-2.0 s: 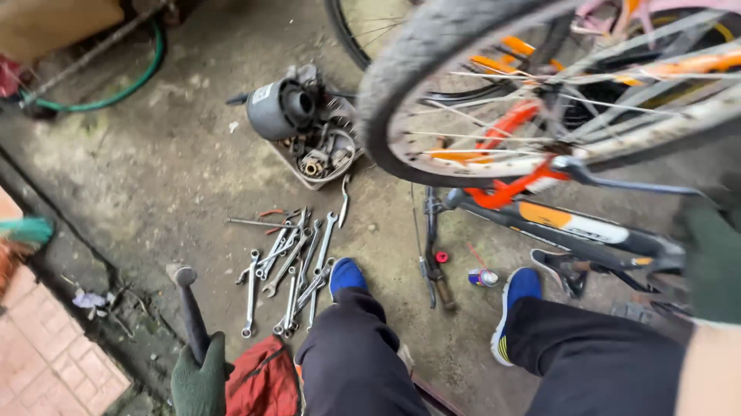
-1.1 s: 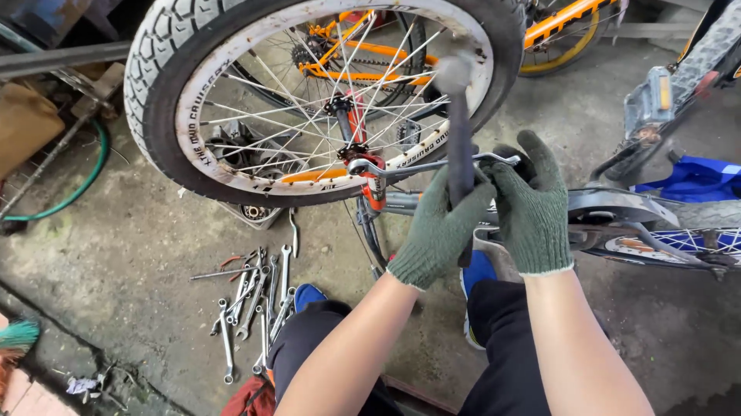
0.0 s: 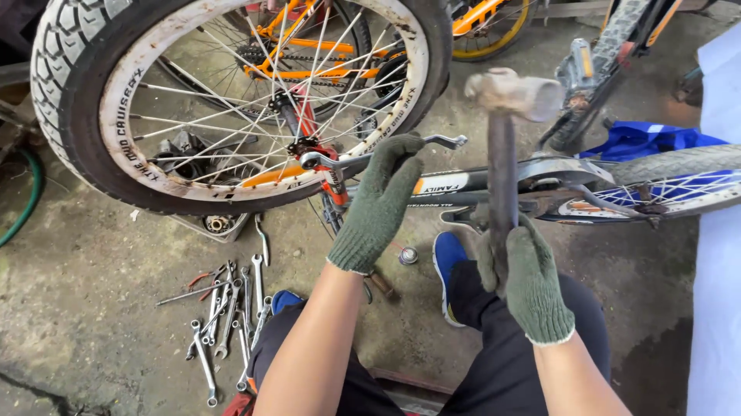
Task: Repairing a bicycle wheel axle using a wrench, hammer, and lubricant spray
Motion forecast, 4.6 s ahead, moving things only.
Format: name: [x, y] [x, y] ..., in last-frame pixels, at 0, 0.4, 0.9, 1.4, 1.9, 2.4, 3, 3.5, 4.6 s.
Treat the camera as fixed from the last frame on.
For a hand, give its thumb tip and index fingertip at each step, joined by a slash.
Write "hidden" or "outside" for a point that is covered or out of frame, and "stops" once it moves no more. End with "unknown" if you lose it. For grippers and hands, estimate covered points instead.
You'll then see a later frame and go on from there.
ball-peen hammer: [502, 179] [519, 206] [512, 215] [513, 217] [529, 230] [571, 207] [529, 188] [511, 201] [494, 233]
left hand: [418, 162]/[416, 144] [418, 164]/[417, 148] [421, 151]/[420, 145] [402, 161]/[403, 137] [405, 165]/[408, 137] [399, 158]/[402, 138] [402, 161]/[402, 137] [405, 161]/[404, 137] [407, 157]/[405, 138]
right hand: [505, 236]/[489, 213] [519, 254]/[502, 267] [506, 261]/[497, 274] [504, 268]/[491, 265] [512, 265]/[515, 248] [529, 253]/[564, 206] [509, 251]/[547, 193] [504, 249]/[539, 189] [471, 267]/[509, 232]

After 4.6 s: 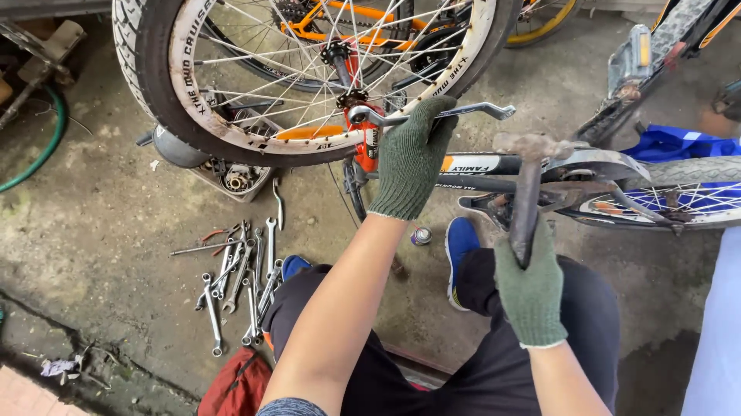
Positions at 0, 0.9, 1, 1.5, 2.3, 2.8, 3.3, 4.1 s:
ball-peen hammer: [526, 208] [547, 192] [561, 177] [544, 113] [533, 108] [538, 125] [548, 120] [548, 114]
long offset ring wrench: [428, 114] [429, 115] [426, 116] [422, 118] [413, 121] [422, 128] [422, 129] [421, 138]
left hand: [449, 121]/[450, 101] [457, 118]/[454, 98] [457, 115]/[452, 95] [448, 119]/[448, 100] [413, 128]/[430, 108] [427, 131]/[435, 122] [468, 162]/[463, 128] [439, 162]/[435, 136]
right hand: [498, 240]/[540, 209] [510, 228]/[525, 213] [516, 210]/[541, 197] [503, 130]/[516, 112] [491, 121]/[510, 111] [491, 117]/[524, 111] [499, 132]/[521, 121] [498, 122]/[526, 105]

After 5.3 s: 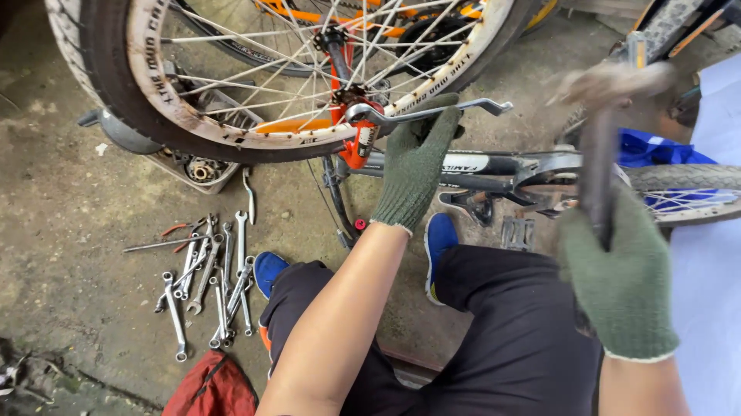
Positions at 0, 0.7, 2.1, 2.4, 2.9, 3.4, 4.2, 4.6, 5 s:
ball-peen hammer: [597, 179] [571, 176] [500, 224] [483, 217] [502, 210] [533, 182] [541, 213] [497, 223] [485, 222]
long offset ring wrench: [428, 112] [429, 117] [429, 119] [437, 120] [434, 122] [434, 111] [433, 148] [364, 161] [336, 174]
left hand: [452, 120]/[455, 105] [452, 122]/[454, 104] [448, 113]/[457, 97] [466, 111]/[472, 114] [459, 115]/[459, 106] [446, 118]/[456, 98] [443, 177]/[459, 176] [370, 183]/[385, 205] [340, 183]/[337, 189]
right hand: [567, 228]/[580, 194] [553, 209]/[562, 181] [481, 238]/[496, 226] [478, 236]/[491, 225] [498, 239]/[498, 216] [517, 220]/[528, 185] [516, 230]/[538, 209] [469, 233]/[495, 211] [470, 227]/[480, 215]

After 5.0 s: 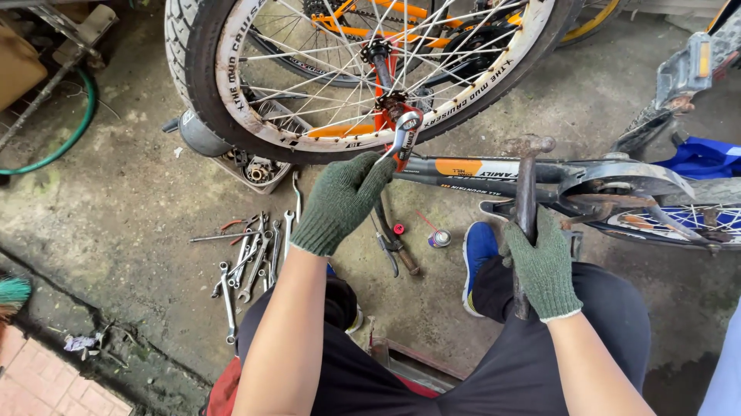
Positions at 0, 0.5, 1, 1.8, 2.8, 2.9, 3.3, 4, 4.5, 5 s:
ball-peen hammer: [524, 217] [506, 212] [490, 206] [473, 212] [477, 219] [476, 219] [403, 206] [400, 165] [380, 179] [355, 215]
long offset ring wrench: [384, 157] [356, 149] [353, 142] [355, 137] [346, 138] [341, 143] [329, 143] [326, 148] [331, 141] [343, 141]
left hand: [387, 165]/[384, 172] [362, 152]/[350, 159] [360, 146]/[348, 148] [361, 139]/[343, 142] [306, 135]/[306, 128] [270, 149]/[282, 141] [247, 163]/[268, 151] [252, 164]/[260, 156] stops
right hand: [508, 220]/[519, 210] [494, 215]/[495, 212] [478, 219]/[488, 209] [463, 227]/[473, 205] [464, 247]/[481, 208] [463, 251]/[479, 207] [393, 246]/[406, 194] [393, 230]/[419, 155] [379, 246]/[395, 174] [362, 254]/[370, 191]

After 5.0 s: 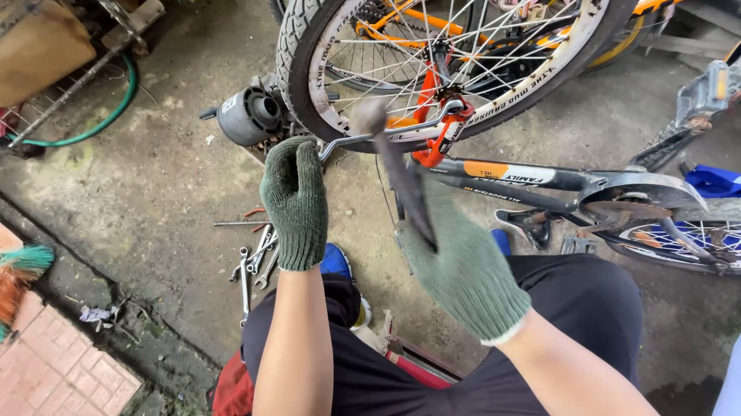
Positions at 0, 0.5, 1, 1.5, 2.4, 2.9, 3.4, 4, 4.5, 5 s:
ball-peen hammer: [405, 194] [395, 198] [398, 201] [401, 205] [455, 202] [463, 261] [467, 257] [428, 253] [423, 205] [428, 254]
left hand: [308, 149]/[311, 144] [307, 152]/[309, 144] [307, 153]/[309, 144] [308, 150]/[309, 147] [345, 153]/[340, 130] [369, 148]/[349, 147] [371, 154]/[360, 148] [312, 145]/[317, 145] [328, 147]/[317, 131] [340, 114]/[351, 114]
right hand: [409, 231]/[420, 173] [398, 238]/[407, 189] [398, 238]/[407, 190] [402, 245]/[412, 193] [442, 237]/[459, 188] [462, 296]/[471, 253] [464, 287]/[472, 254] [442, 279]/[430, 252] [423, 234]/[428, 198] [437, 283]/[431, 258]

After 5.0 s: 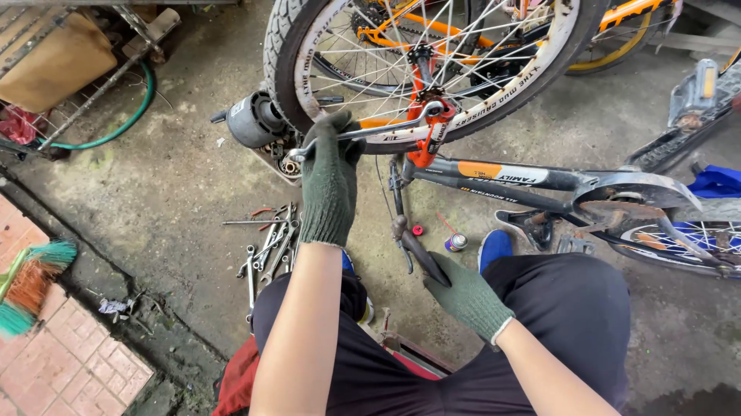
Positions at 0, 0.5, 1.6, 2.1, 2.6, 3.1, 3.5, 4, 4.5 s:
ball-peen hammer: [421, 255] [412, 272] [431, 288] [428, 286] [429, 287] [436, 267] [439, 264] [430, 265] [428, 289]
long offset ring wrench: [368, 132] [359, 176] [526, 125] [515, 115] [520, 107] [519, 105] [523, 102] [519, 108] [574, 163]
left hand: [326, 118]/[338, 117] [299, 153]/[322, 168] [592, 119]/[574, 121] [570, 110]/[555, 111] [578, 102]/[563, 104] [547, 100]/[537, 90] [561, 99]/[540, 93] [563, 107]/[538, 105] [612, 175]/[589, 170]
right hand: [429, 284]/[425, 260] [424, 297]/[421, 278] [424, 290]/[433, 288] [420, 292]/[420, 267] [421, 294]/[421, 275] [437, 284]/[433, 263] [440, 281]/[436, 263] [429, 284]/[428, 271] [420, 295]/[424, 283]

